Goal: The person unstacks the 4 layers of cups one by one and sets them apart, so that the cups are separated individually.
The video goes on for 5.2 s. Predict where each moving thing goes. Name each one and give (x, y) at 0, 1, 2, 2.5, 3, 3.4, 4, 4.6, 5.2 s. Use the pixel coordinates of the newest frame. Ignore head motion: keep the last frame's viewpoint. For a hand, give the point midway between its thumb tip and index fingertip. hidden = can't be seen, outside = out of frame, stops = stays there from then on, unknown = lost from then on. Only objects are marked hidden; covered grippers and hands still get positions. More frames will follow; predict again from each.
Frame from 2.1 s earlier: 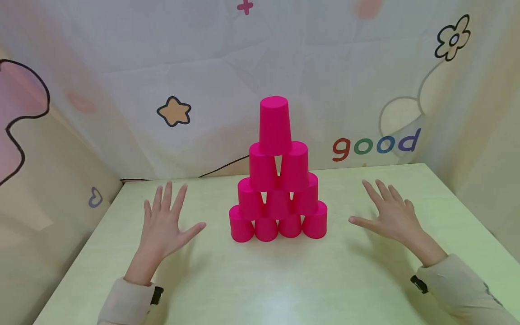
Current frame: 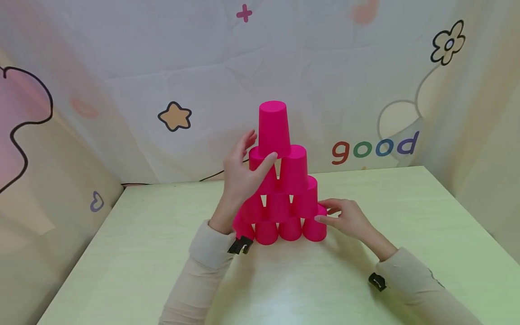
pink plastic cup: (274, 129) (269, 130) (226, 146) (206, 163) (199, 179) (190, 184) (193, 191) (196, 196) (194, 201)
left hand: (267, 144) (272, 139) (235, 151) (217, 166) (209, 181) (202, 185) (203, 191) (205, 195) (203, 199)

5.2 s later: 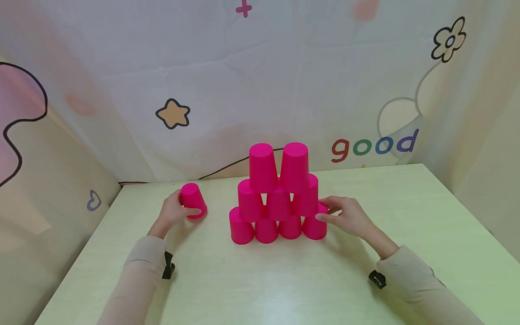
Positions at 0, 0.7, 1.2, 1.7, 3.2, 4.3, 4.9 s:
left hand: (202, 198) (200, 200) (190, 188) (185, 175) (241, 170) (266, 167) (257, 167)

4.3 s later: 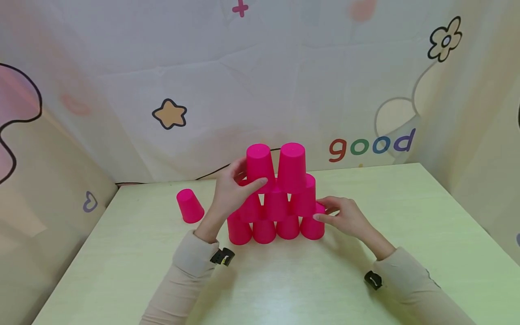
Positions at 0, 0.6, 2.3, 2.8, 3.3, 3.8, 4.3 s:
pink plastic cup: (260, 168) (252, 169) (198, 184) (178, 187) (161, 188) (155, 193) (159, 200)
left hand: (263, 167) (254, 168) (204, 182) (186, 184) (171, 186) (163, 188) (169, 195)

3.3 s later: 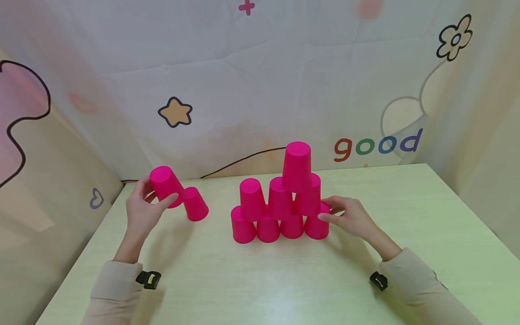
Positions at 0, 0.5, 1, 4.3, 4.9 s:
pink plastic cup: (167, 186) (160, 191) (165, 198) (174, 210) (174, 210)
left hand: (176, 184) (168, 186) (174, 193) (215, 174) (242, 176)

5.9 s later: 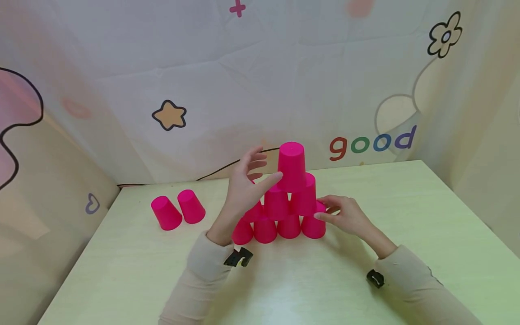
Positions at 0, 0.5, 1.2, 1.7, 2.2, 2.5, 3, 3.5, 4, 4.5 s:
pink plastic cup: (292, 166) (291, 166) (290, 168) (280, 175) (264, 180) (254, 186) (232, 191) (210, 196) (190, 199) (168, 202)
left hand: (274, 160) (290, 161) (291, 164) (281, 170) (265, 177) (255, 180) (236, 187) (215, 190) (196, 194) (176, 195)

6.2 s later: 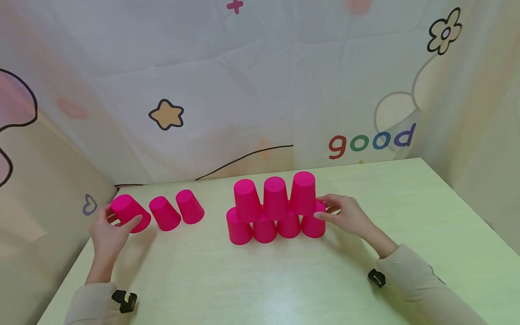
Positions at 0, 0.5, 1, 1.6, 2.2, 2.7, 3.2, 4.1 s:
pink plastic cup: (131, 213) (135, 215) (140, 219) stops
left hand: (139, 205) (142, 207) (149, 212) (141, 209) (140, 202) (159, 199) (183, 198) (221, 195)

